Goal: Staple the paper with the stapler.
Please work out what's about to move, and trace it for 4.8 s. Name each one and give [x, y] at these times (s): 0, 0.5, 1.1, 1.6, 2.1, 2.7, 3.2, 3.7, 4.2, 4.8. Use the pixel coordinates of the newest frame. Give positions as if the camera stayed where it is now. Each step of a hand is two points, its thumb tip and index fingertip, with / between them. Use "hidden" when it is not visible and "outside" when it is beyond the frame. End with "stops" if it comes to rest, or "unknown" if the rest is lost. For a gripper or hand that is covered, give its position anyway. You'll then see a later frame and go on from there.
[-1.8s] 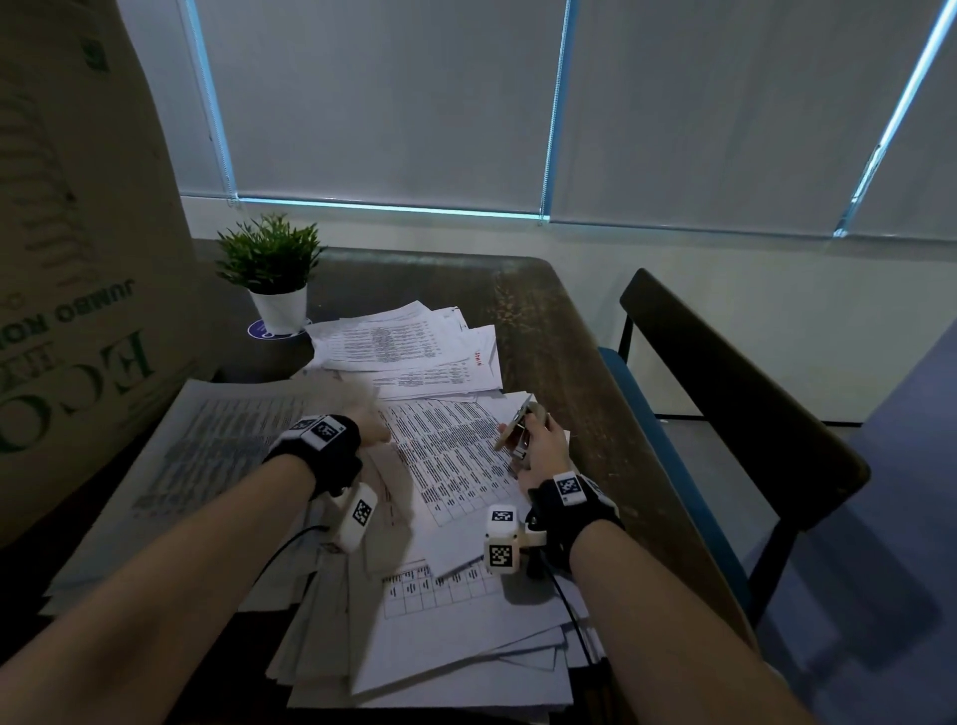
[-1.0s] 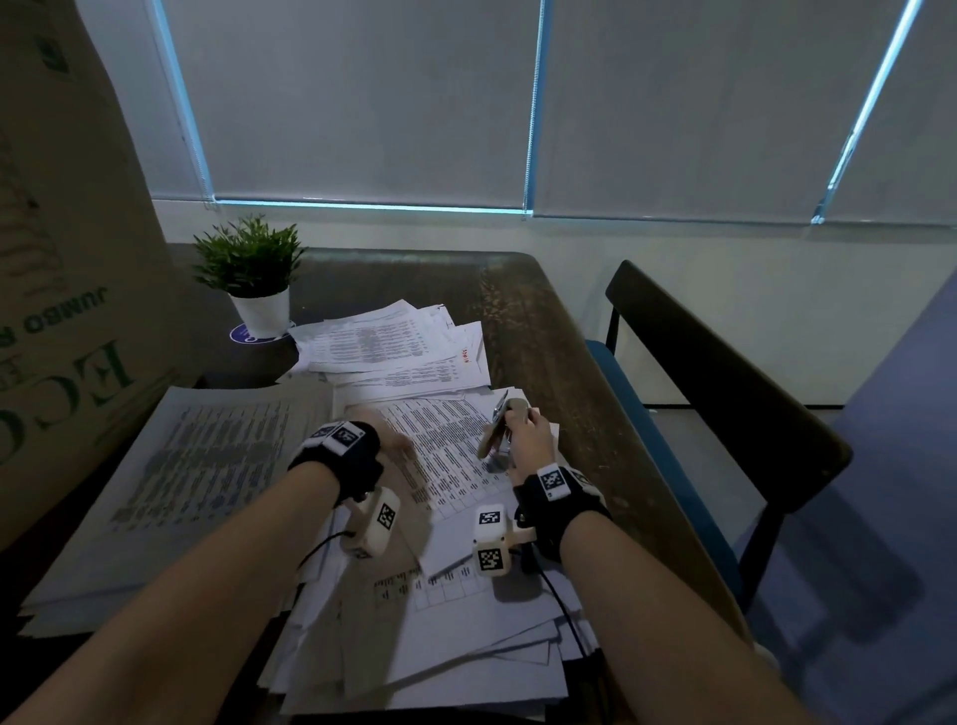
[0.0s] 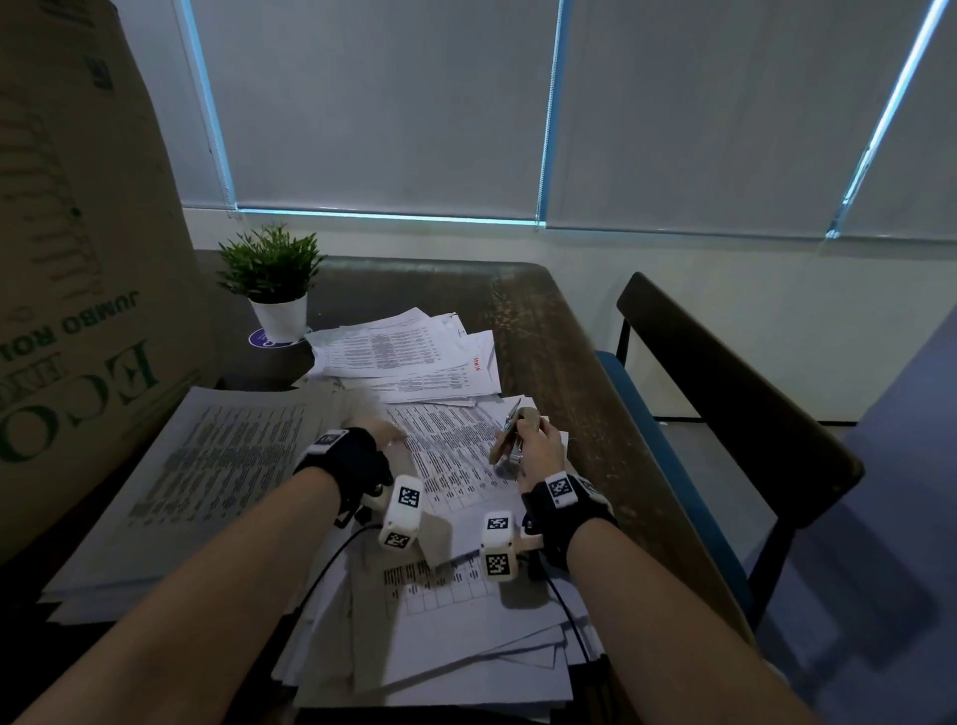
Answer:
grey metal stapler: [511, 433] [499, 427] [483, 445] [463, 437] [454, 422] [544, 457] [549, 443] stops
printed paper set: [453, 463] [505, 559] [499, 560] [497, 564] [495, 568] [511, 555] stops
left hand: [408, 435]/[390, 438] [460, 510]/[434, 482] [460, 451]/[442, 457] [449, 445]/[430, 456] [450, 461]/[430, 459] [422, 444]/[421, 428] [443, 400]/[464, 403] [435, 415]/[442, 421] [439, 431]/[435, 436] [450, 413]/[451, 421]
right hand: [514, 421]/[518, 424] [501, 406]/[514, 396] [487, 439]/[481, 418] [452, 438]/[457, 417] [454, 424]/[454, 410] [566, 431]/[570, 420] stops

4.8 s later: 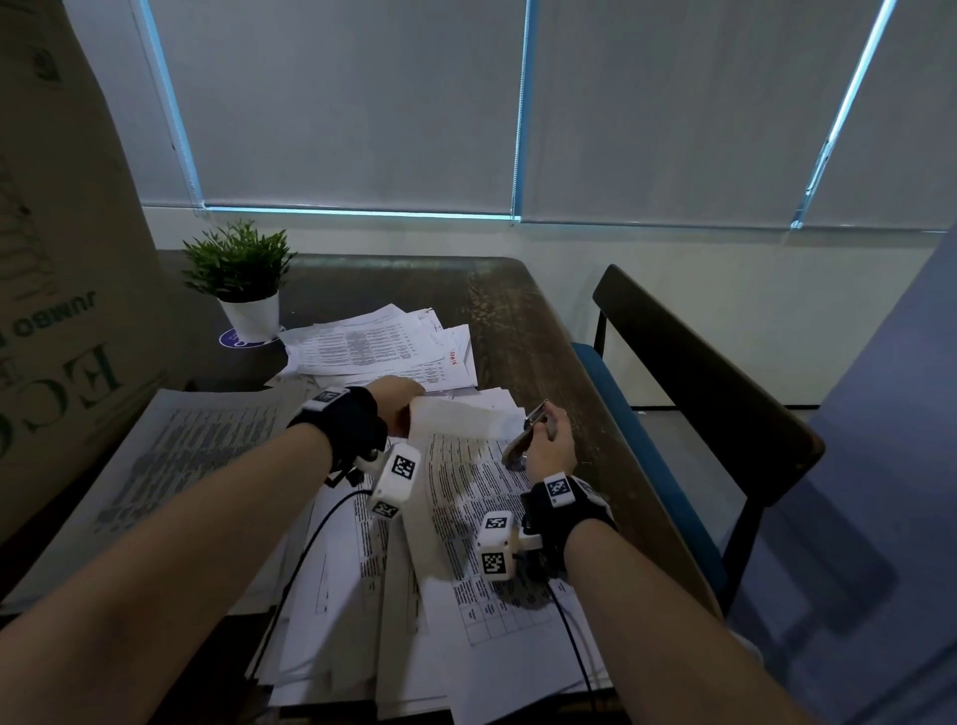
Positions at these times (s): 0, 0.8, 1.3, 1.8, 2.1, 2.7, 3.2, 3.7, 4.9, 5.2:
grey metal stapler: [525, 435] [544, 424] [502, 408] [496, 431] [512, 429] [536, 398] [491, 421] [496, 427] [432, 436] [419, 434]
printed paper set: [478, 535] [462, 462] [434, 419] [251, 459] [176, 459] [176, 459] hidden hidden hidden hidden
printed paper set: hidden [479, 629] [479, 629] [479, 629] [463, 538] [394, 443] [265, 471] [198, 470] stops
printed paper set: hidden hidden hidden hidden hidden [443, 533] [443, 533] [418, 505] [445, 536] [434, 535]
left hand: [425, 406]/[426, 414] [397, 396]/[398, 413] [410, 402]/[382, 409] [210, 401]/[197, 391] [415, 425]/[393, 439] [353, 371]/[334, 374] [248, 382]/[239, 369] [361, 418]/[348, 416] [408, 425]/[383, 438] [410, 439]/[387, 447]
right hand: [542, 426]/[544, 401] [560, 417]/[563, 392] [518, 396]/[520, 374] [510, 424]/[513, 405] [527, 424]/[534, 407] [551, 393]/[566, 373] [503, 415]/[511, 397] [513, 417]/[518, 398] [427, 438]/[433, 420] [419, 431]/[431, 412]

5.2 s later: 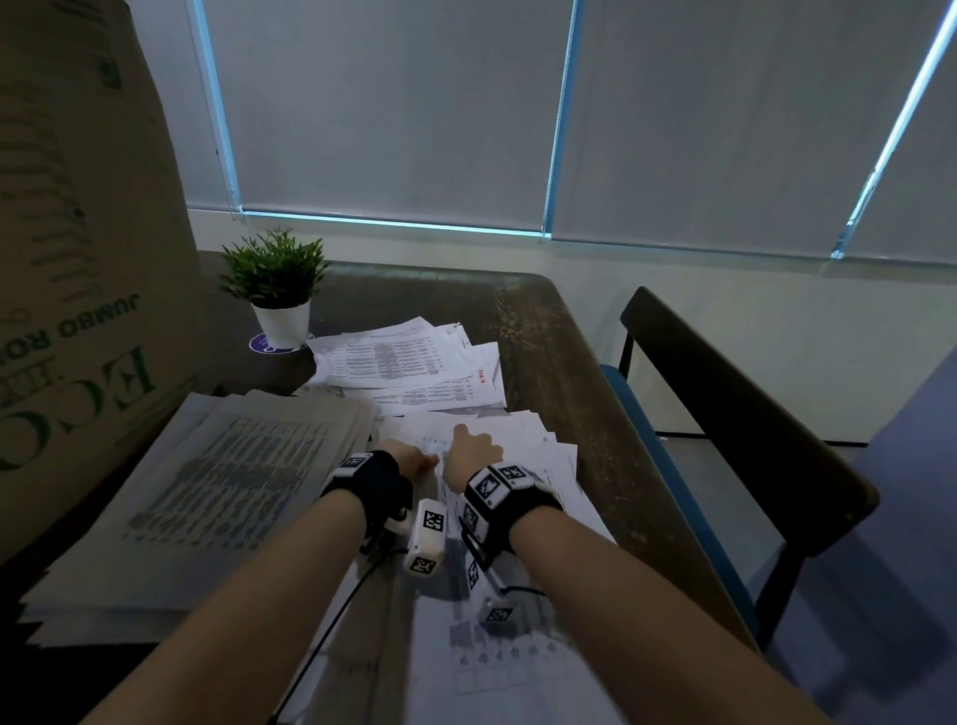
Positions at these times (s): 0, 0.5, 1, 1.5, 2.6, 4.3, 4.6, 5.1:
grey metal stapler: [447, 456] [469, 438] [551, 467] [544, 453] [550, 452] [523, 447] [524, 448] [474, 459]
printed paper set: [493, 598] [491, 604] [505, 583] [493, 562] [488, 563] [297, 471] [245, 473] [245, 473]
printed paper set: hidden hidden hidden hidden hidden [440, 527] [443, 530] [481, 562]
left hand: [437, 460]/[413, 467] [437, 451]/[407, 459] [430, 488]/[418, 483] [438, 467]/[414, 463] [468, 490]/[453, 444] [298, 391]/[302, 366] [440, 433]/[397, 427] [441, 474]/[414, 458]
right hand: [448, 453]/[461, 434] [474, 436]/[483, 414] [576, 458]/[574, 440] [559, 442]/[577, 426] [565, 446]/[584, 430] [527, 436]/[544, 422] [526, 440]/[540, 423] [480, 447]/[480, 441]

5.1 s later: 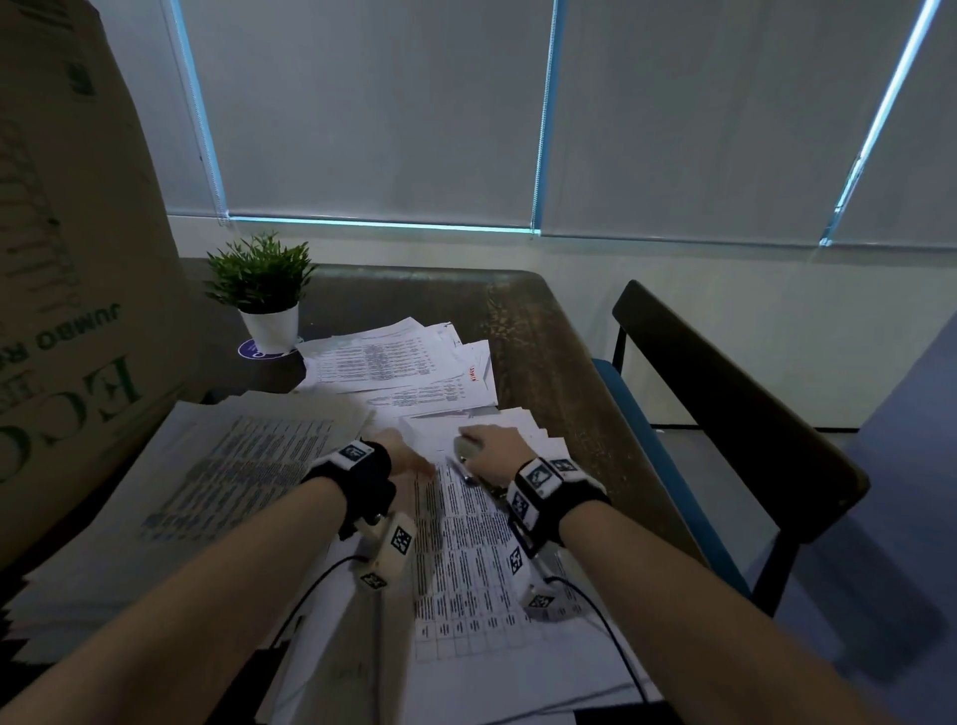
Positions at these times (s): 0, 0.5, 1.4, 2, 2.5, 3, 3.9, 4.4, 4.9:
grey metal stapler: [465, 457] [447, 453] [554, 451] [484, 452] hidden hidden hidden hidden hidden
printed paper set: [476, 561] [472, 571] [477, 564] [475, 556] [481, 566] [485, 574] [486, 577] [491, 578] [494, 576]
left hand: [432, 474]/[405, 459] [431, 457]/[414, 459] [423, 486]/[424, 476] [449, 433]/[432, 440] [432, 456]/[428, 455] [439, 461]/[430, 460] [410, 441]/[409, 456] [411, 449]/[410, 458] [430, 454]/[423, 457]
right hand: [470, 446]/[471, 439] [443, 455]/[451, 429] [581, 453]/[576, 434] [486, 424]/[497, 415] [463, 426]/[464, 427] [439, 444]/[448, 446] [428, 433]/[430, 434] [423, 428]/[422, 429] [449, 452]/[453, 442]

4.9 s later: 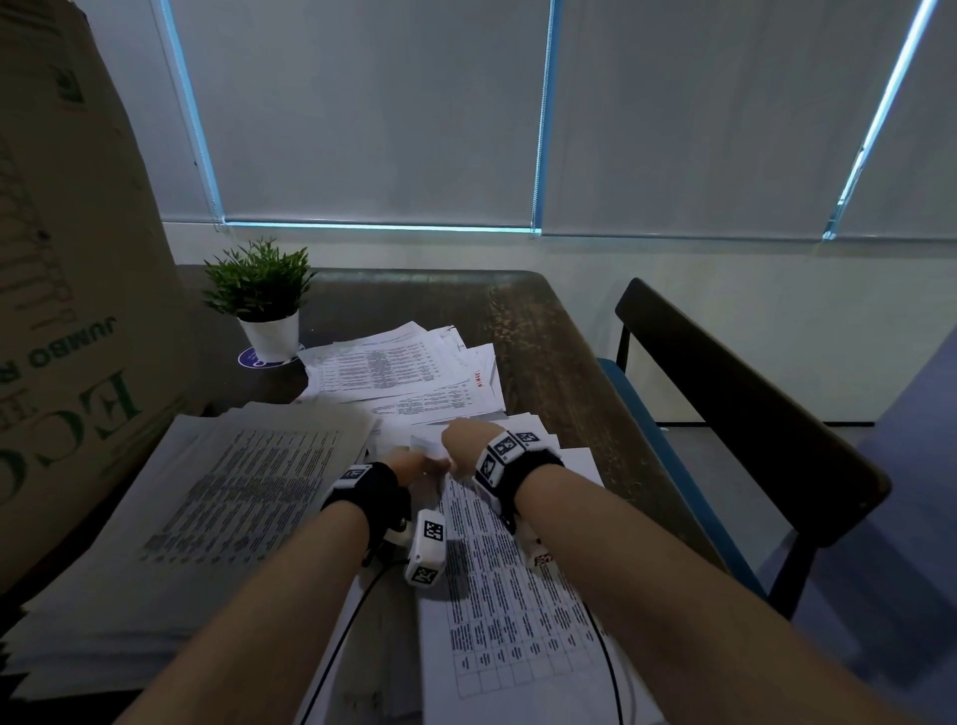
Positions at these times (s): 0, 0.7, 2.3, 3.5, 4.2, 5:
grey metal stapler: hidden [529, 486] [542, 444] [542, 446] [521, 435] [461, 461]
printed paper set: [508, 590] [524, 580] [301, 476] [243, 493] stops
printed paper set: hidden hidden [462, 537] [470, 537] [467, 529] [489, 576]
left hand: [439, 465]/[432, 469] [450, 523]/[437, 524] [268, 407]/[250, 383] [430, 446]/[413, 439] [426, 443]/[426, 448] [445, 460]/[408, 466]
right hand: [458, 462]/[462, 452] [547, 429]/[559, 432] [550, 434]/[556, 456] [548, 437]/[559, 458] [517, 420]/[524, 440] [468, 457]/[466, 431]

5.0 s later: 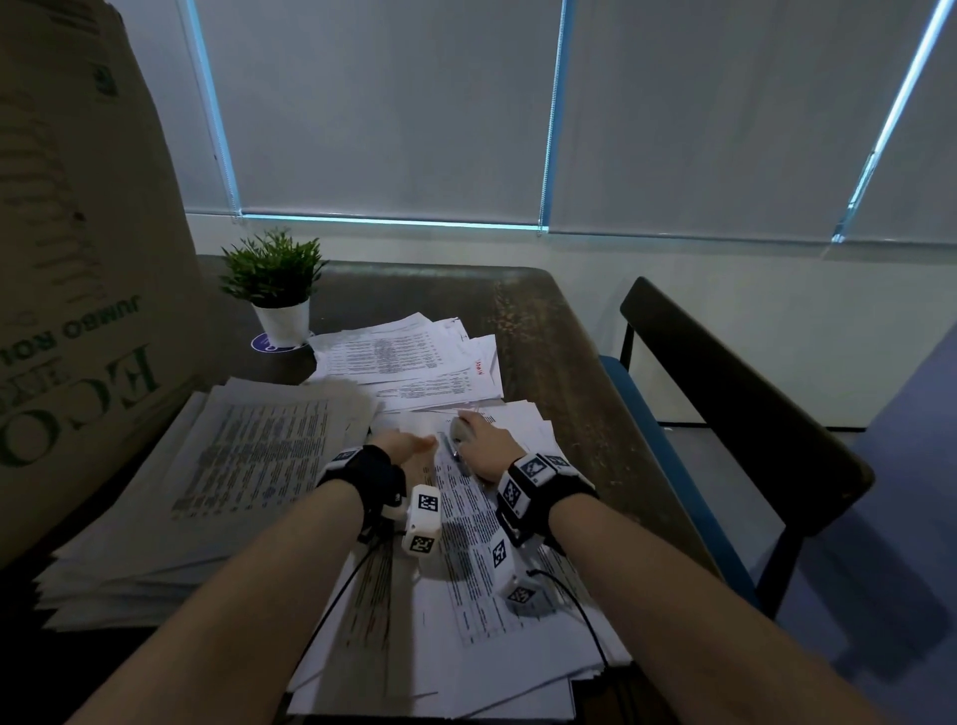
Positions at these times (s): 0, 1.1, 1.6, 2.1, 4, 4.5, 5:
grey metal stapler: [458, 441] [474, 424] [547, 436] [542, 432] [529, 444] [523, 438] [502, 433]
printed paper set: [481, 553] [477, 569] [482, 545] [481, 544] [427, 504] [412, 456] [274, 465]
left hand: [442, 440]/[408, 447] [431, 446]/[409, 441] [408, 495]/[423, 483] [431, 404]/[450, 442] [332, 396]/[367, 416] [365, 467]/[354, 461] [228, 399]/[211, 399]
right hand: [463, 436]/[463, 413] [477, 418]/[459, 418] [561, 429]/[566, 407] [553, 431]/[556, 407] [548, 434]/[563, 433] [536, 438]/[565, 431] [521, 428]/[527, 423]

